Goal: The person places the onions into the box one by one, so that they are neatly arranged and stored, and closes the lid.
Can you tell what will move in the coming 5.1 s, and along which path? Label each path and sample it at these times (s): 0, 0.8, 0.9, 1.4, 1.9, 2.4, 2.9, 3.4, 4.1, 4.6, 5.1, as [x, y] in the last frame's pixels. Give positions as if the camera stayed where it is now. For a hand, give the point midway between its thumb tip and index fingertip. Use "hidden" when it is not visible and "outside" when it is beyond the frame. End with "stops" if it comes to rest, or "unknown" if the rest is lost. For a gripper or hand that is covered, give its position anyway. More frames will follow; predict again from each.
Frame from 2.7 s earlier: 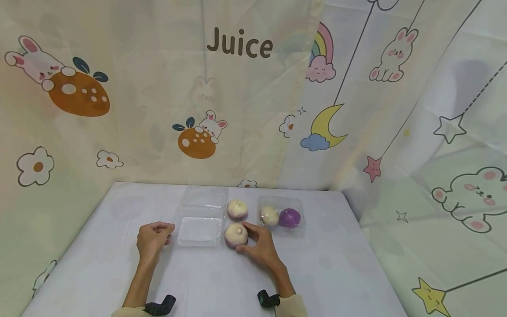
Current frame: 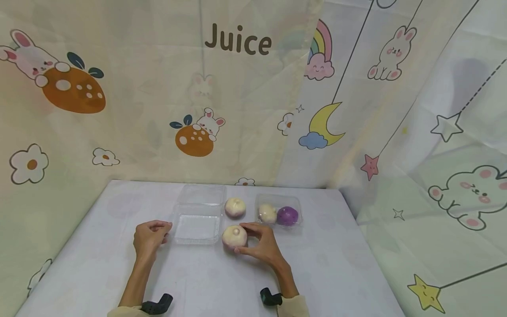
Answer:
white onion with purple base: [234, 237] [233, 235] [233, 235] [230, 233] [227, 231] [226, 230] [223, 229] [219, 227] [215, 225] [211, 225] [208, 226]
right hand: [237, 240] [236, 238] [236, 237] [234, 236] [231, 233] [229, 232] [226, 231] [223, 228] [218, 227] [214, 227] [211, 228]

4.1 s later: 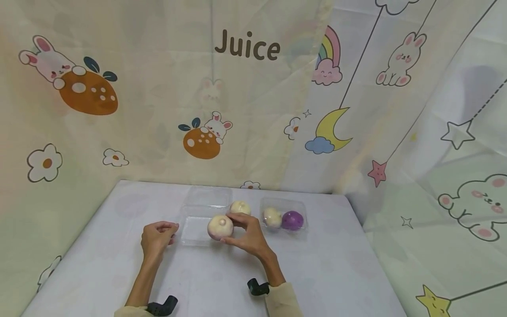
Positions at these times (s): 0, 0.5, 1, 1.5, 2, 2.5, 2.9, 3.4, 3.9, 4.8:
white onion with purple base: [220, 227] [216, 227] [213, 228] [209, 228] [207, 227] [204, 227] [202, 227] [200, 227] stops
right hand: [224, 229] [220, 229] [216, 230] [212, 229] [210, 228] [207, 227] [205, 228] [203, 228] stops

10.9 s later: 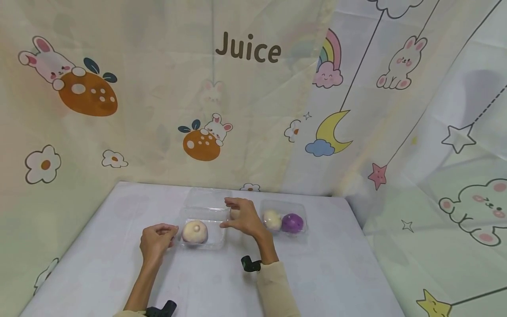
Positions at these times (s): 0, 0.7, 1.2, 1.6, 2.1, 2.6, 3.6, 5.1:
right hand: [222, 214] [236, 208] [240, 208] [242, 208] [242, 209] [241, 214] [241, 219] [241, 213]

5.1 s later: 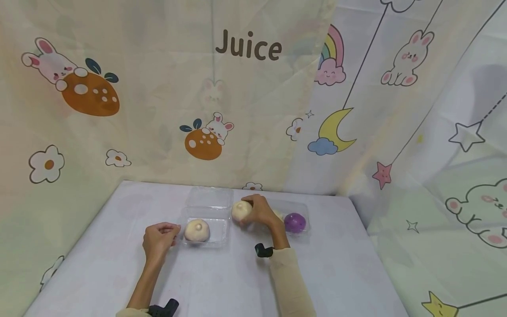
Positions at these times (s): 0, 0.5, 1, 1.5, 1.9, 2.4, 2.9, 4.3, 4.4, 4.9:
cream onion with purple base: [242, 212] [243, 212] [243, 211] [244, 211] [244, 211] [242, 212] [239, 213] [230, 215] [228, 216] [224, 219]
right hand: [242, 212] [243, 211] [243, 212] [244, 211] [244, 211] [242, 212] [239, 213] [230, 216] [229, 216] [224, 219]

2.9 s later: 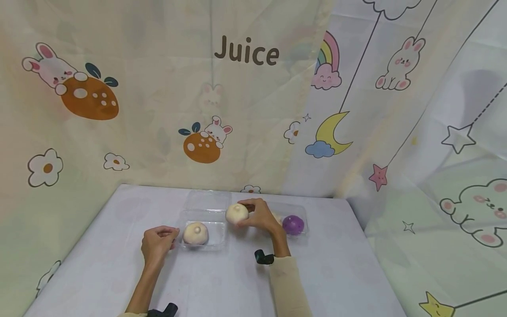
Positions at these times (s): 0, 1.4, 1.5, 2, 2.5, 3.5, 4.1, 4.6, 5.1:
cream onion with purple base: [238, 216] [229, 218] [227, 218] [223, 221] [221, 223] [216, 228] stops
right hand: [237, 216] [228, 218] [227, 219] [223, 222] [220, 224] [216, 229] [214, 232] stops

